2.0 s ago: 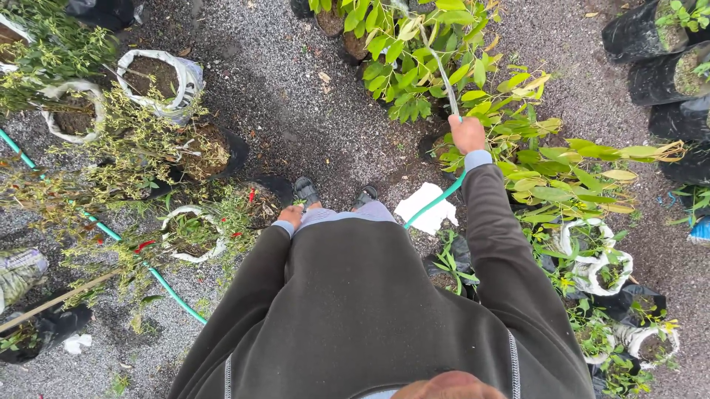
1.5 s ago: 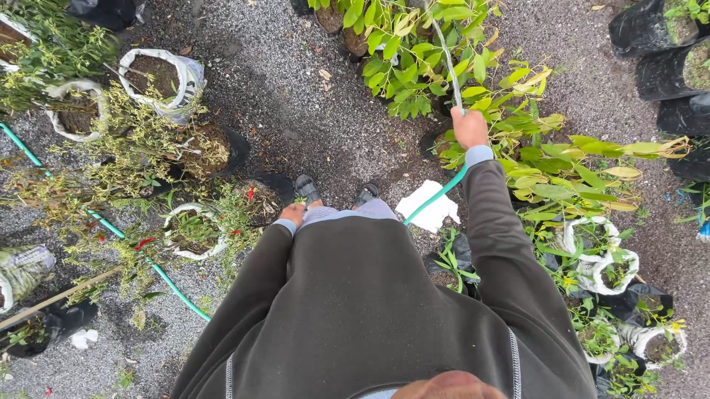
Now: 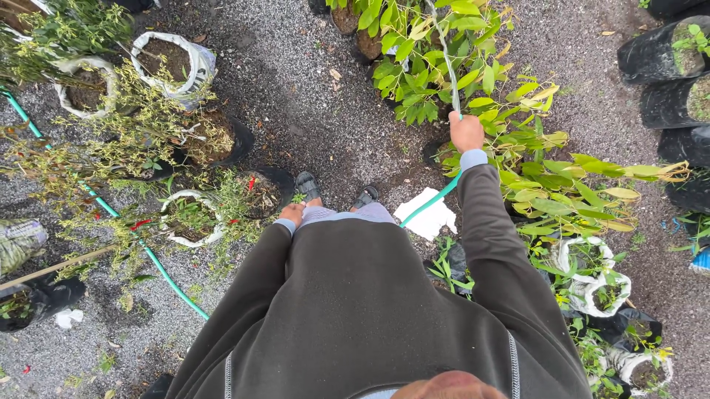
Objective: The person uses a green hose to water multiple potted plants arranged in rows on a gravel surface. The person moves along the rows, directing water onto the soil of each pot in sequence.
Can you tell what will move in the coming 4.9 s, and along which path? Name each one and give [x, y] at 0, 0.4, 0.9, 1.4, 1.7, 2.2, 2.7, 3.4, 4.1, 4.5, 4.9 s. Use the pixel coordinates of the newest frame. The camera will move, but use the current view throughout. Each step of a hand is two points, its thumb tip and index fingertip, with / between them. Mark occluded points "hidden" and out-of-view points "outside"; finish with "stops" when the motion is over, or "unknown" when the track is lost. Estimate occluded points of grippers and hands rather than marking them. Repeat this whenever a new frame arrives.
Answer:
green garden hose: [444, 193] [442, 193] [441, 188] [425, 194] [402, 200] [378, 194] [377, 193] [375, 185] [374, 186] [365, 173] [369, 157]
left hand: [310, 198]/[305, 204] [308, 198]/[304, 202] [307, 194]/[304, 198] [304, 188]/[303, 194] [297, 189]/[296, 194] [289, 190]/[288, 195] [291, 186]/[291, 190] [292, 184]/[292, 190] [290, 188]/[291, 192] [293, 188]/[295, 189] [299, 194]/[303, 197]
right hand: [451, 116]/[450, 128] [449, 115]/[449, 128] [448, 113]/[445, 127] [430, 122]/[430, 138] [394, 136]/[399, 149] [363, 127]/[376, 141] [364, 123]/[376, 138] [359, 119]/[368, 134] [362, 120]/[372, 134] [347, 108]/[357, 123] [354, 93]/[359, 111]

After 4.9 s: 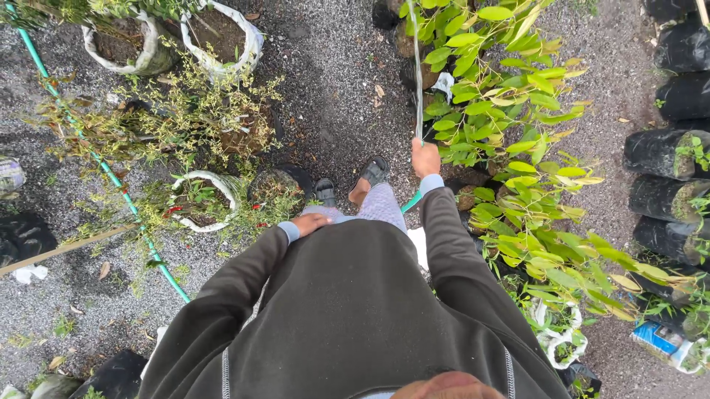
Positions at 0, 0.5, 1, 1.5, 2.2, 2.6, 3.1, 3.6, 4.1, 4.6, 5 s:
green garden hose: [412, 202] [423, 187] [416, 177] [405, 161] [401, 144] [400, 152] [396, 150] [396, 140] [395, 139] [393, 136] [390, 132]
left hand: [334, 220]/[332, 220] [307, 238]/[316, 210] [343, 245]/[350, 185] [312, 202]/[335, 148] [290, 181]/[322, 125] [288, 177]/[320, 122] [284, 184]/[321, 129] [284, 191]/[320, 134] [286, 192]/[320, 133] [284, 182]/[314, 128] [282, 180]/[312, 125]
right hand: [415, 138]/[412, 154] [422, 124]/[419, 141] [414, 116]/[412, 135] [408, 95]/[405, 112] [400, 79]/[399, 96] [403, 87]/[401, 107] [400, 85]/[398, 102] [395, 73]/[394, 91] [395, 73]/[394, 91] [393, 70]/[392, 86] [392, 61]/[391, 79]

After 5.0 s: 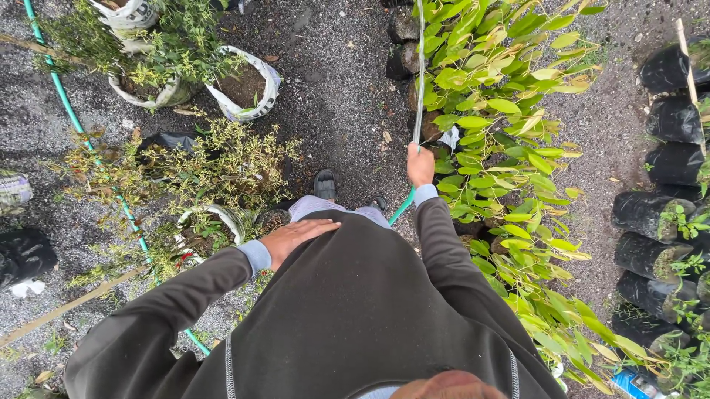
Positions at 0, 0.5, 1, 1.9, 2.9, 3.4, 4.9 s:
green garden hose: [404, 206] [404, 201] [405, 201] [403, 202] [406, 187] [404, 182] [414, 190]
left hand: [310, 275]/[340, 224] [306, 275]/[336, 222] [302, 276]/[337, 224] [303, 278]/[337, 223] [304, 276]/[332, 221] [301, 274]/[328, 219] [293, 273]/[331, 218]
right hand: [411, 145]/[408, 157] [411, 137]/[407, 152] [409, 139]/[406, 154] [408, 138]/[405, 154] [415, 118]/[412, 134] [411, 111]/[408, 127] [429, 122]/[425, 139]

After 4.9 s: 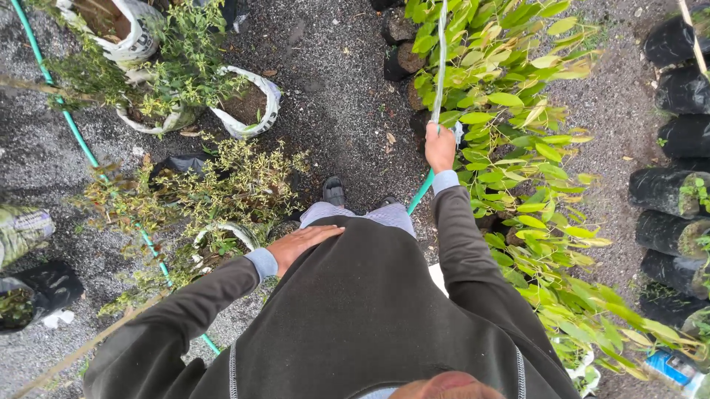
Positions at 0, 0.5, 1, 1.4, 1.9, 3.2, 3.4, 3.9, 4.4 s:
green garden hose: [422, 192] [462, 197] [500, 192] [506, 182] [509, 176] [498, 169] stops
left hand: [311, 286]/[342, 229] [347, 281]/[375, 227] [393, 285]/[414, 228] [409, 281]/[426, 228] [412, 283]/[428, 229] [407, 277]/[425, 228] [406, 276]/[423, 227] [411, 275]/[425, 227] [415, 273]/[431, 226]
right hand: [431, 123]/[428, 140] [482, 127]/[480, 144] [514, 119]/[511, 135] [523, 109]/[521, 129] [525, 99]/[526, 118] [514, 92]/[513, 109] [513, 92]/[511, 109] [512, 91]/[512, 110] [513, 98]/[512, 117]

